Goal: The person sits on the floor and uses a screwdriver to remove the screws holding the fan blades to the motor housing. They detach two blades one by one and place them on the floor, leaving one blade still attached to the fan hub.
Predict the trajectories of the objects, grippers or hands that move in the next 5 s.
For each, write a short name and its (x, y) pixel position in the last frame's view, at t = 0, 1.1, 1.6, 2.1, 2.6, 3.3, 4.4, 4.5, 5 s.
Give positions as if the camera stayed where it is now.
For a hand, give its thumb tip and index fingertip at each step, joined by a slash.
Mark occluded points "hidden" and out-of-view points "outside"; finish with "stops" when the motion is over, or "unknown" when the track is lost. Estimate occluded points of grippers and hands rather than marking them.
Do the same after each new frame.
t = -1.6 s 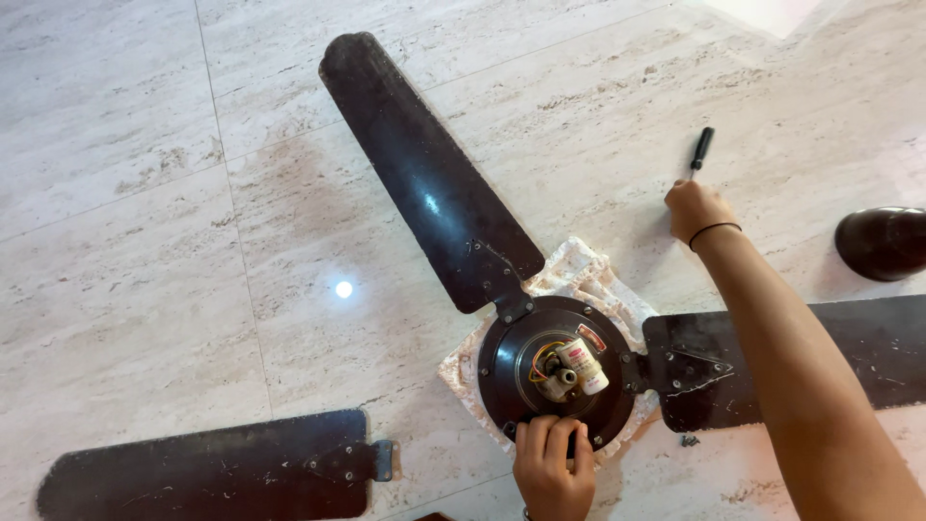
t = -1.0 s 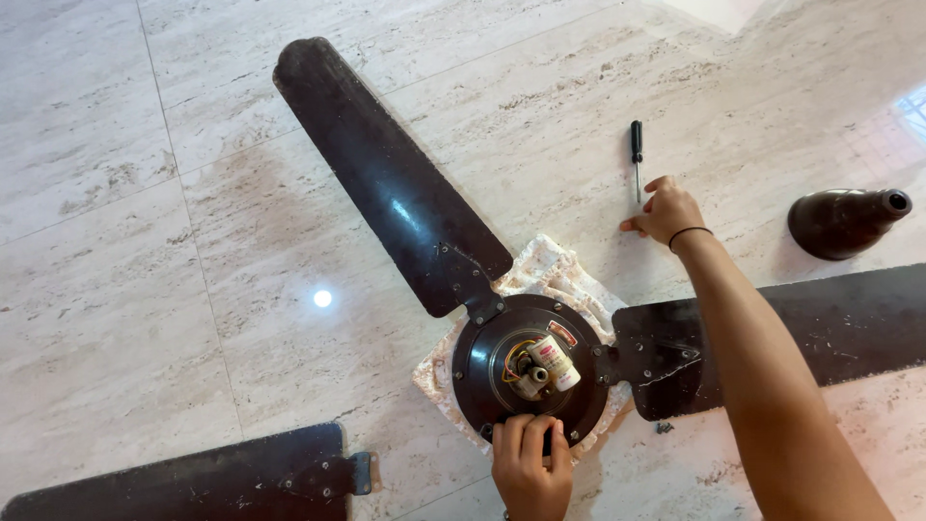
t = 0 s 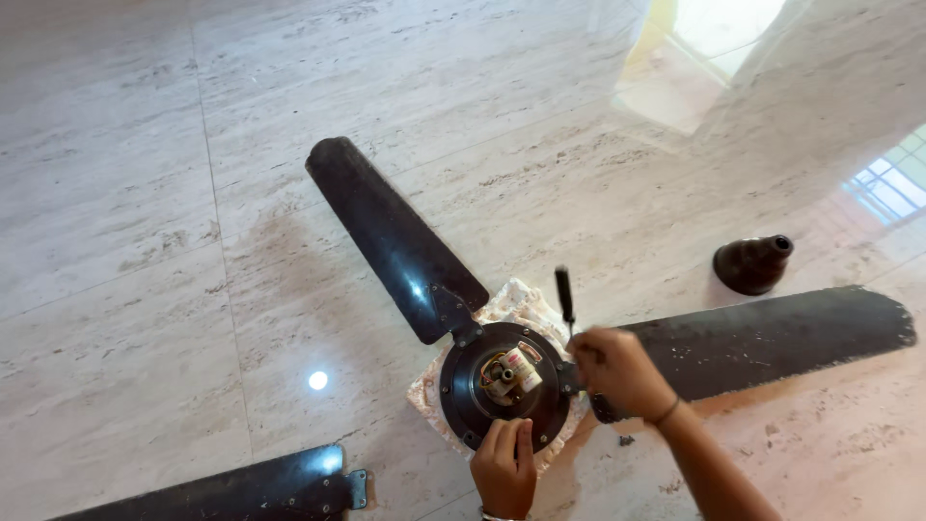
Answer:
black-handled screwdriver: (569, 316) (663, 468) (619, 434) (621, 422) (619, 420) (630, 417) (611, 420) (611, 421) (607, 429)
right hand: (577, 350)/(573, 360) (652, 431)/(667, 411) (642, 414)/(649, 389) (653, 408)/(659, 386) (649, 406)/(651, 386) (662, 405)/(667, 389) (632, 389)/(635, 375) (631, 392)/(632, 374) (627, 406)/(621, 388)

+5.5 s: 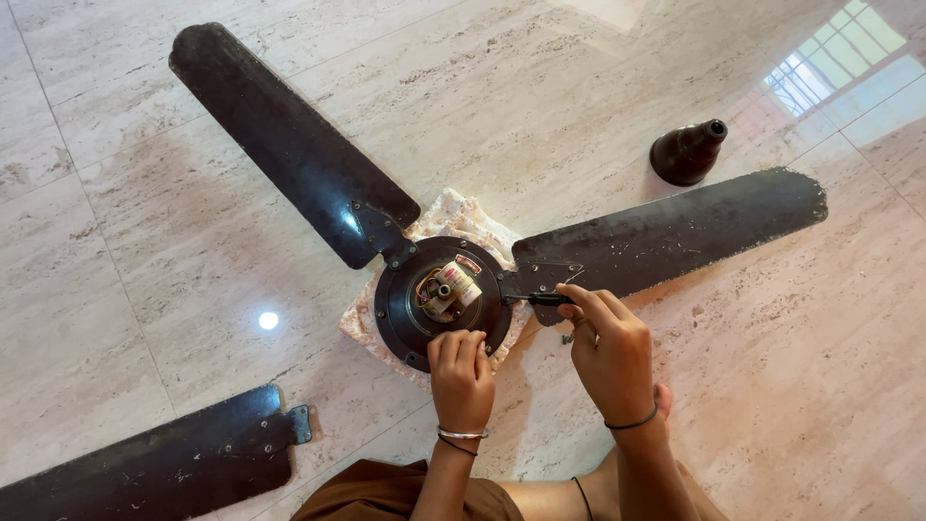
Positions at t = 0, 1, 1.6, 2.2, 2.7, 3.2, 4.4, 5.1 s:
black-handled screwdriver: (541, 298) (548, 306) hidden hidden hidden (563, 277) (530, 260) (526, 259)
small dark screw: (505, 295) (504, 299) (506, 301) (562, 346) (555, 344) (566, 339) stops
right hand: (587, 311)/(563, 284) (585, 319)/(585, 303) (507, 304)/(504, 291) (562, 349)/(567, 346) (555, 337)/(561, 333) (552, 271)/(572, 244) (528, 250)/(549, 223) (516, 251)/(531, 226)

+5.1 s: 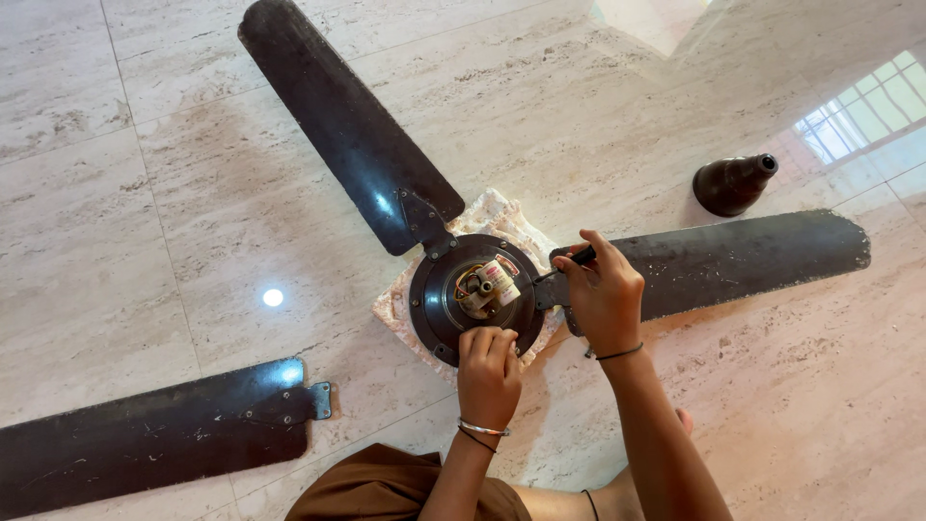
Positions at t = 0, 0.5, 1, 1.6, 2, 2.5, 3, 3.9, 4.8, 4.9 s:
black-handled screwdriver: (570, 263) (548, 270) hidden hidden hidden (549, 256) (547, 259) hidden (566, 277) (565, 277)
left hand: (511, 345)/(513, 333) (511, 344)/(513, 333) (511, 349)/(513, 334) (511, 347)/(512, 333) (511, 345)/(512, 331) (510, 343)/(510, 329) (510, 341)/(511, 328) (525, 300)/(516, 277) (522, 298)/(488, 264) (524, 297)/(486, 262)
right hand: (561, 255)/(580, 231) (571, 256)/(581, 257) (572, 256)/(577, 259) (554, 268)/(563, 274) (569, 278)/(584, 284) (578, 277)/(579, 269) (575, 285)/(570, 281) (578, 290)/(572, 275) (573, 287)/(589, 285) (571, 287)/(588, 285)

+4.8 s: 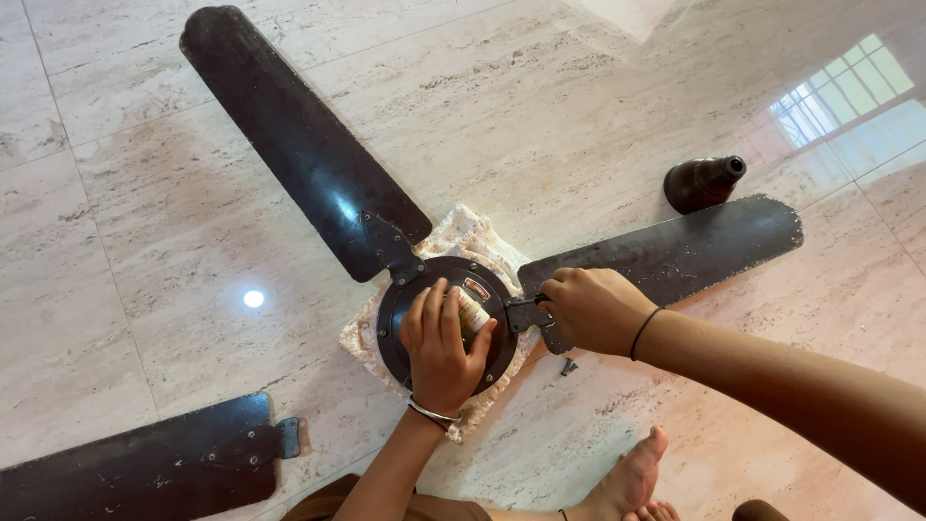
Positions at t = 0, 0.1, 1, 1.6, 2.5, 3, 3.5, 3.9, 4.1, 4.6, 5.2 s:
black-handled screwdriver: (537, 300) (535, 299) hidden hidden hidden hidden (535, 281) (531, 292) (530, 289) (543, 289) (535, 285)
right hand: (544, 310)/(561, 307) (542, 310)/(559, 307) (547, 310)/(553, 305) (528, 310)/(535, 303) (517, 324)/(524, 319) (534, 324)/(550, 326) (559, 306)/(539, 290) (561, 304)/(544, 299) (563, 298)/(532, 294) (576, 297)/(580, 295) (558, 309)/(534, 294)

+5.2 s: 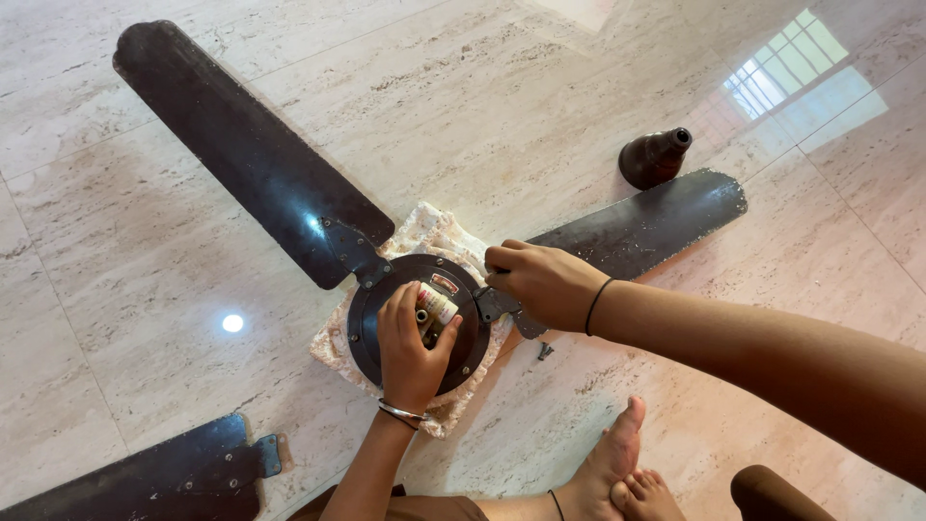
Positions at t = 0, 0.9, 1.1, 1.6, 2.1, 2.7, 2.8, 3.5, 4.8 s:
black-handled screwdriver: (493, 272) (492, 277) (491, 274) (500, 280) (488, 297) (492, 293) stops
right hand: (519, 293)/(493, 281) (515, 289)/(476, 259) (500, 270)/(482, 254) (534, 290)/(518, 278) (532, 328)/(500, 310) (527, 313)/(508, 295) (530, 311)/(510, 293) (537, 281)/(515, 264) (535, 289)/(503, 275)

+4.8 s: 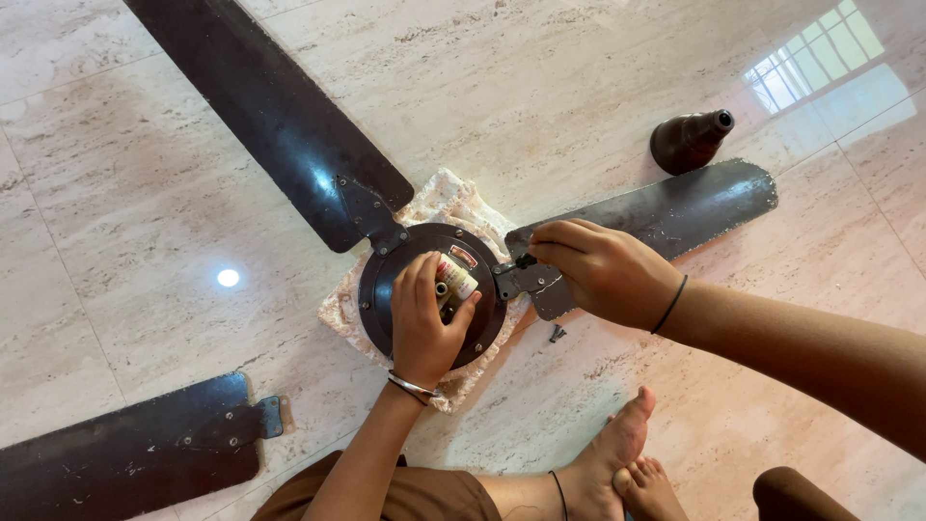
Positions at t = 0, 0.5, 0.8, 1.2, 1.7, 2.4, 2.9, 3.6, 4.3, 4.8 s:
right hand: (564, 268)/(532, 250) (554, 267)/(534, 248) (538, 270)/(533, 248) (544, 257)/(537, 242) (549, 257)/(543, 254) (550, 257)/(539, 246) (523, 251)/(522, 244) (529, 263)/(522, 250) (557, 253)/(537, 239) (542, 280)/(541, 272)

